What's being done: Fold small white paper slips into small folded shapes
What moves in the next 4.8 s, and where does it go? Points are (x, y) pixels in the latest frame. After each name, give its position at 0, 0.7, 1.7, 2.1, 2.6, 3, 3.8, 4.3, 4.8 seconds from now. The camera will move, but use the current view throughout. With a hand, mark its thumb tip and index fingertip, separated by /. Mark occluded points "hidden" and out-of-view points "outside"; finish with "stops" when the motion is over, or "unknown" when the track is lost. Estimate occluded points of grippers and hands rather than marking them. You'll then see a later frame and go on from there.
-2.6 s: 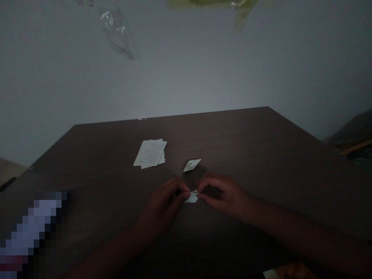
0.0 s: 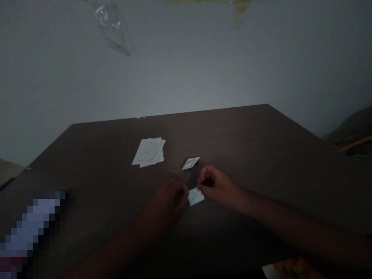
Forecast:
left hand: (186, 193)/(186, 199) (185, 198)/(191, 197) (185, 204)/(192, 198) (186, 206)/(193, 199) (186, 205)/(193, 198) (185, 201)/(193, 198) (185, 199)/(192, 192) (186, 201)/(193, 197) (186, 210)/(192, 200)
right hand: (196, 189)/(201, 182) (192, 193)/(195, 197) (196, 186)/(196, 187) (196, 195)/(197, 193) (196, 194)/(197, 190) (196, 192)/(195, 191) (195, 186)/(195, 187) (195, 194)/(195, 190) (195, 201)/(197, 192)

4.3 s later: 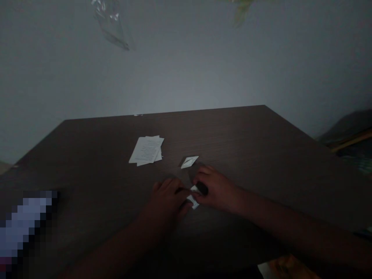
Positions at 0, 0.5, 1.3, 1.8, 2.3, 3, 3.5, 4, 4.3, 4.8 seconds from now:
left hand: (184, 201)/(191, 197) (183, 210)/(190, 199) (188, 217)/(192, 193) (189, 221)/(191, 194) (187, 221)/(189, 195) (184, 206)/(187, 198) (181, 198)/(185, 204) (182, 202)/(184, 203) (174, 199)/(185, 199) (181, 201)/(185, 198)
right hand: (192, 194)/(193, 189) (193, 200)/(194, 192) (203, 247)/(184, 188) (217, 250)/(187, 196) (211, 248)/(187, 210) (200, 205)/(192, 196) (192, 203)/(184, 188) (194, 205)/(190, 201) (194, 213)/(191, 211) (194, 214)/(188, 196)

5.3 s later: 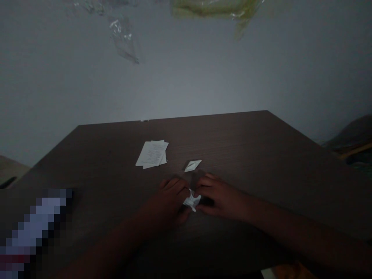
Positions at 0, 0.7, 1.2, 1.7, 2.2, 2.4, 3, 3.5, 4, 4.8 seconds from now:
small white folded paper slip: (192, 201) (191, 200) (190, 194) (191, 193) (191, 196) stops
left hand: (184, 207)/(189, 200) (182, 209)/(189, 202) (184, 198)/(185, 201) (183, 196)/(185, 199) (185, 196)/(186, 203) (181, 195)/(186, 194) (184, 199)/(188, 195) (183, 200)/(188, 193) (180, 195)/(187, 195) (181, 194)/(186, 194)
right hand: (194, 208)/(192, 200) (191, 212)/(189, 199) (195, 198)/(196, 202) (196, 194)/(197, 197) (195, 204)/(186, 199) (195, 208)/(187, 199) (194, 213)/(187, 204) (194, 212)/(191, 209) (194, 209)/(186, 198) (193, 216)/(183, 196)

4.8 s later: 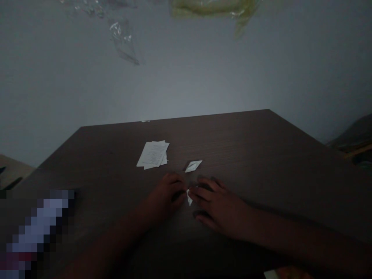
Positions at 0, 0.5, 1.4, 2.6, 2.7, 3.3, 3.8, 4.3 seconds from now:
left hand: (182, 194)/(187, 194) (188, 201)/(187, 196) (185, 198)/(189, 201) (186, 197)/(189, 201) (186, 198)/(189, 201) (189, 198)/(190, 199) (187, 200)/(190, 201) (186, 200)/(189, 202)
right hand: (195, 216)/(185, 196) (203, 205)/(190, 200) (197, 197)/(196, 189) (198, 202)/(194, 189) (198, 202)/(195, 189) (196, 201)/(194, 190) (195, 201)/(194, 190) (194, 205)/(194, 190)

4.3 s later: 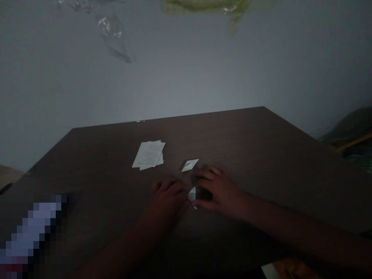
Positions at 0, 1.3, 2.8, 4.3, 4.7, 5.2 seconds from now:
left hand: (184, 200)/(187, 201) (194, 205)/(192, 198) (187, 202)/(191, 194) (193, 201)/(199, 192) (192, 200)/(198, 191) (189, 198)/(196, 190)
right hand: (192, 204)/(192, 189) (196, 184)/(196, 186) (200, 198)/(201, 202) (190, 199)/(196, 196) (191, 198)/(196, 198) (195, 195)/(195, 196)

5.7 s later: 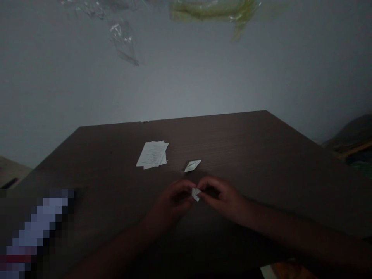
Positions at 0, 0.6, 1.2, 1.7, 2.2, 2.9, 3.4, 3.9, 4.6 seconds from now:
small white folded paper slip: (196, 194) (196, 193) (195, 194) (196, 195) (198, 199) (199, 201) (199, 214) hidden hidden
left hand: (192, 200)/(197, 191) (192, 201)/(198, 192) (196, 195)/(189, 194) (198, 196)/(189, 196) (199, 197)/(192, 195) (200, 202)/(195, 207) (200, 208)/(196, 217) (202, 208)/(196, 226) (198, 205)/(196, 220)
right hand: (196, 194)/(198, 195) (195, 200)/(198, 191) (197, 200)/(200, 190) (196, 198)/(203, 190) (195, 202)/(199, 198) (193, 203)/(200, 207) (194, 212)/(202, 223) (196, 218)/(199, 224) (194, 212)/(199, 222)

